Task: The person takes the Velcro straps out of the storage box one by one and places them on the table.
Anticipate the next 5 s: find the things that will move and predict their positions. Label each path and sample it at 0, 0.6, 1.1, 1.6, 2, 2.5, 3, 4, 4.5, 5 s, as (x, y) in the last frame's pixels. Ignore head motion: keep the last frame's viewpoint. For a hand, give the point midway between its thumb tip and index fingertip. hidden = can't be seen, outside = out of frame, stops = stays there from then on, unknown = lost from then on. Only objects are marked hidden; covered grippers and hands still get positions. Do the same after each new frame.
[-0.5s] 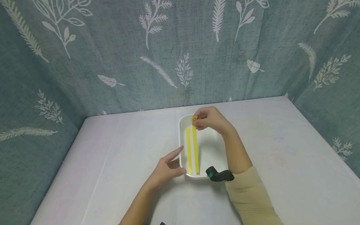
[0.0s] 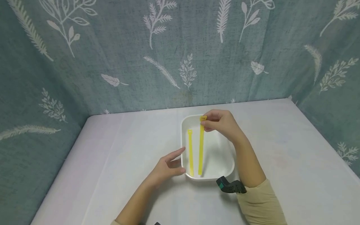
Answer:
yellow Velcro strap: (201, 146) (196, 147) (205, 140) (215, 140) (224, 138) (242, 144) (255, 153) (254, 152) (251, 151) (247, 150)
right hand: (197, 122) (194, 124) (203, 122) (218, 119) (227, 117) (245, 122) (254, 130) (250, 129) (246, 127) (241, 128)

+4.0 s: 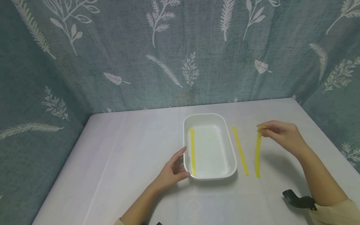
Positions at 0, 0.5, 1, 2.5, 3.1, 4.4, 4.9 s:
yellow Velcro strap: (258, 152) (253, 150) (249, 148) stops
right hand: (254, 129) (249, 127) (244, 127) (238, 129) (238, 124) (223, 110) (214, 107)

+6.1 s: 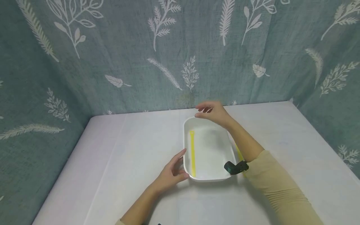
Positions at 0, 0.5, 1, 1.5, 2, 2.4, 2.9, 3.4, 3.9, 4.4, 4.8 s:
right hand: (191, 111) (184, 116) (186, 121) (186, 128) (187, 132) (187, 134) (188, 136) (187, 135) (187, 133) (187, 131) (188, 128)

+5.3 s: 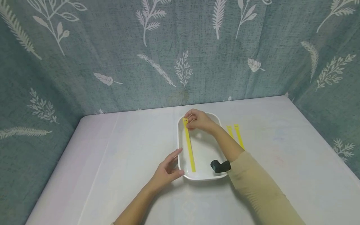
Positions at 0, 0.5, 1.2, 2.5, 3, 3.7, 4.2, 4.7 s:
yellow Velcro strap: (190, 145) (191, 143) (196, 138) (206, 124) (220, 129) (254, 138) (267, 148) (270, 150)
right hand: (181, 122) (181, 120) (187, 115) (201, 103) (216, 108) (251, 121) (265, 131) (266, 131)

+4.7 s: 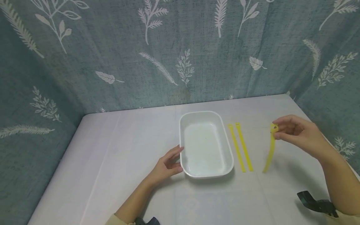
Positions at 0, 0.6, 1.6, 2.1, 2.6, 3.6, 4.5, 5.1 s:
yellow Velcro strap: (272, 148) (268, 144) (257, 146) (254, 145) stops
right hand: (268, 130) (263, 125) (251, 121) (247, 121) (245, 122) (241, 125) stops

